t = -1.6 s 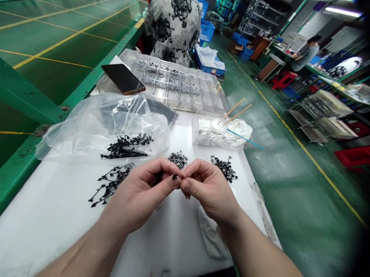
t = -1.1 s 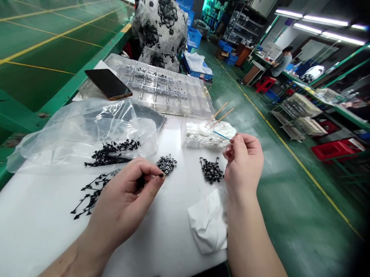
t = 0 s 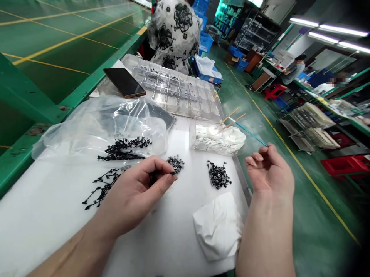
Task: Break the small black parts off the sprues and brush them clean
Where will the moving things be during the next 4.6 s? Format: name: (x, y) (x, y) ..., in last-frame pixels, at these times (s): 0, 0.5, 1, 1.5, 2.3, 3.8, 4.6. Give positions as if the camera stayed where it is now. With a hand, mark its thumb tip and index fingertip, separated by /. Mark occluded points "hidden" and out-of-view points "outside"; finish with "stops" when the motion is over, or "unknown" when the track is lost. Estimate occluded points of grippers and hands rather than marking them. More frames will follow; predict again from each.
thin blue brush: (249, 132) (242, 137) (238, 139) (244, 138) (214, 157) (238, 142) (234, 142)
small black plastic stem piece: (173, 173) (168, 178) (170, 175) (168, 173) (171, 170) (166, 163) (174, 170)
left hand: (173, 173)/(170, 175) (168, 177)/(161, 179) (170, 179)/(165, 178) (166, 172)/(163, 174) (165, 171)/(166, 173) (166, 163)/(161, 166) (173, 171)/(172, 174)
right hand: (264, 144)/(267, 147) (261, 140)/(261, 144) (257, 140)/(256, 145) (268, 142)/(268, 147) (240, 148)/(240, 151) (260, 143)/(262, 146) (187, 166)/(186, 166)

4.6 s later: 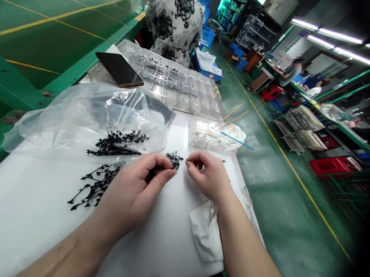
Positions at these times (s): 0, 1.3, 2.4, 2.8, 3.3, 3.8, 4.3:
thin blue brush: (237, 141) (237, 141) (237, 141) (237, 141) (232, 139) (235, 137) (252, 131)
small black plastic stem piece: (174, 168) (178, 174) (175, 172) (175, 170) (167, 168) (171, 168) (169, 163)
left hand: (173, 169)/(171, 173) (172, 172)/(176, 178) (175, 170)/(174, 177) (174, 170)/(172, 173) (170, 171)/(163, 170) (176, 170)/(167, 171) (171, 162)/(166, 166)
right hand: (187, 164)/(186, 164) (179, 179)/(179, 176) (173, 181)/(175, 183) (177, 181)/(180, 173) (254, 142)/(250, 149) (258, 138)/(252, 146) (279, 141)/(271, 145)

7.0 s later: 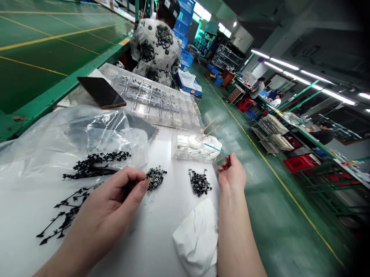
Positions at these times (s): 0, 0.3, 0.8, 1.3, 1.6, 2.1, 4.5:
thin blue brush: (217, 149) (218, 152) (210, 154) (210, 154) (210, 154) (210, 154) (217, 153)
small black plastic stem piece: (149, 178) (145, 177) (146, 177) (155, 186) (161, 186) (161, 188) hidden
tiny black ring part: hidden hidden hidden (169, 178) (167, 184) (163, 186) hidden
left hand: (147, 182)/(143, 183) (145, 180)/(141, 181) (145, 180)/(144, 181) (154, 187)/(155, 194) (158, 191)/(159, 200) (158, 193)/(161, 201) unknown
right hand: (230, 152)/(230, 157) (234, 153)/(236, 156) (167, 174)/(163, 170) (170, 178)/(172, 175) (165, 188)/(167, 181) (160, 192)/(161, 184) (224, 160)/(227, 158)

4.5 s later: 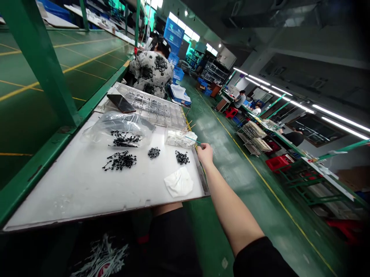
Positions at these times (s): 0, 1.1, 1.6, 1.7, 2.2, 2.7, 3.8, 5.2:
small black plastic stem piece: hidden hidden hidden hidden (105, 173) (145, 149) (154, 155) (158, 154)
right hand: (197, 144)/(200, 144) (201, 143)/(201, 145) (171, 146)/(171, 142) (152, 158)/(150, 154) (165, 161)/(162, 158) (171, 146)/(169, 143) (156, 156)/(154, 153) (203, 140)/(210, 141)

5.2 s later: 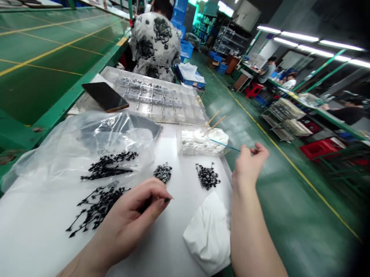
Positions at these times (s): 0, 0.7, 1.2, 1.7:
thin blue brush: (226, 145) (221, 147) (193, 173) (195, 172)
small black plastic stem piece: (168, 200) (159, 188) stops
left hand: (164, 198)/(168, 204) (156, 187)/(160, 193) stops
right hand: (243, 146)/(254, 146) (238, 147)/(236, 148) (215, 159)/(215, 162) (218, 160)/(217, 161)

